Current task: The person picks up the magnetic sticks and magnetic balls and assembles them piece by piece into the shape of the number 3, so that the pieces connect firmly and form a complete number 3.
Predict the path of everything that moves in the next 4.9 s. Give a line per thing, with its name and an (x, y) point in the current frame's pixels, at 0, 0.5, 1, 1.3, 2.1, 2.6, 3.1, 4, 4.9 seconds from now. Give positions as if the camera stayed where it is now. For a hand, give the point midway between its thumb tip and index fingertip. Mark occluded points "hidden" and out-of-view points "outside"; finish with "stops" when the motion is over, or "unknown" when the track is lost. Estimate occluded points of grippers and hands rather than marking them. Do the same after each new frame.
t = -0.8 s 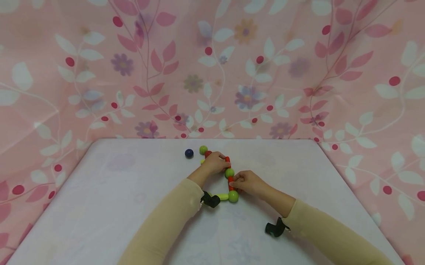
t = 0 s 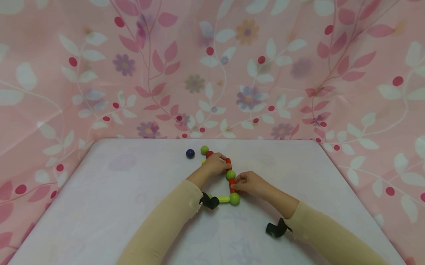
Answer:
red magnetic ball: (209, 155) (209, 155) hidden hidden (211, 155) (212, 156) (211, 156) (217, 153) (225, 156)
left hand: (228, 164) (227, 164) (218, 160) (211, 156) (210, 155) (210, 156) (209, 156) (216, 153) (223, 157)
right hand: (232, 187) (234, 181) (232, 176) (230, 175) (229, 179) stops

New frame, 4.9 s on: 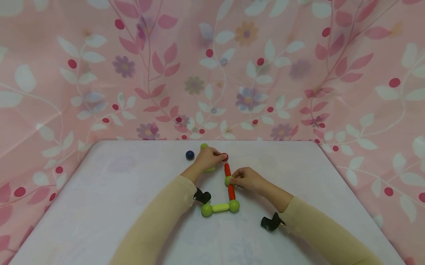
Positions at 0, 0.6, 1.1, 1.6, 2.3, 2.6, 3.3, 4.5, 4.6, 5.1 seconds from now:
left hand: (223, 158) (224, 160) (225, 161) (224, 161) (214, 161) (209, 163) (208, 170) (208, 166) stops

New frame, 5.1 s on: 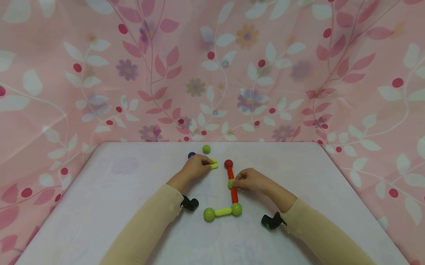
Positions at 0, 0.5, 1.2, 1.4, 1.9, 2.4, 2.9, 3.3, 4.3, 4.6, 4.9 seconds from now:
right hand: (232, 185) (235, 174) (230, 162) (228, 162) stops

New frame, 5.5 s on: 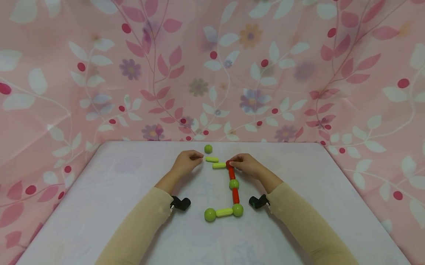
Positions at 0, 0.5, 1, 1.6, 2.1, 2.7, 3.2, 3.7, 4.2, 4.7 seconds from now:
dark blue magnetic ball: (194, 155) (194, 155) (194, 155) (195, 156) (198, 161) (205, 165) stops
left hand: (201, 159) (195, 154) (194, 154) (195, 157) (198, 161) (206, 165) (209, 166) (209, 166) (206, 162) (204, 157)

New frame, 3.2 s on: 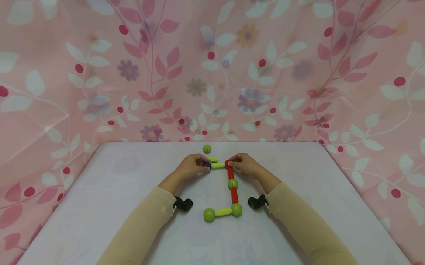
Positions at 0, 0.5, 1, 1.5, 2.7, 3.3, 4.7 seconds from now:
lime green magnetic stick: (212, 160) (212, 160) (212, 160) (212, 160) (210, 160) (206, 158) (206, 173)
left hand: (207, 166) (207, 166) (204, 162) (203, 157) (206, 159) (200, 157) (200, 173)

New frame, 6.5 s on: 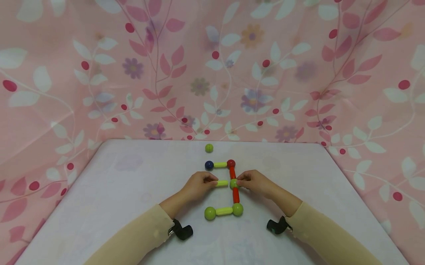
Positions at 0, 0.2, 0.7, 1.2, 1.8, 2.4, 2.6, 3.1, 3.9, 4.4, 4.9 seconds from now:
left hand: (216, 183) (217, 183) (218, 184) (218, 184) (217, 184) (212, 172) (209, 167) (207, 154) (208, 146) stops

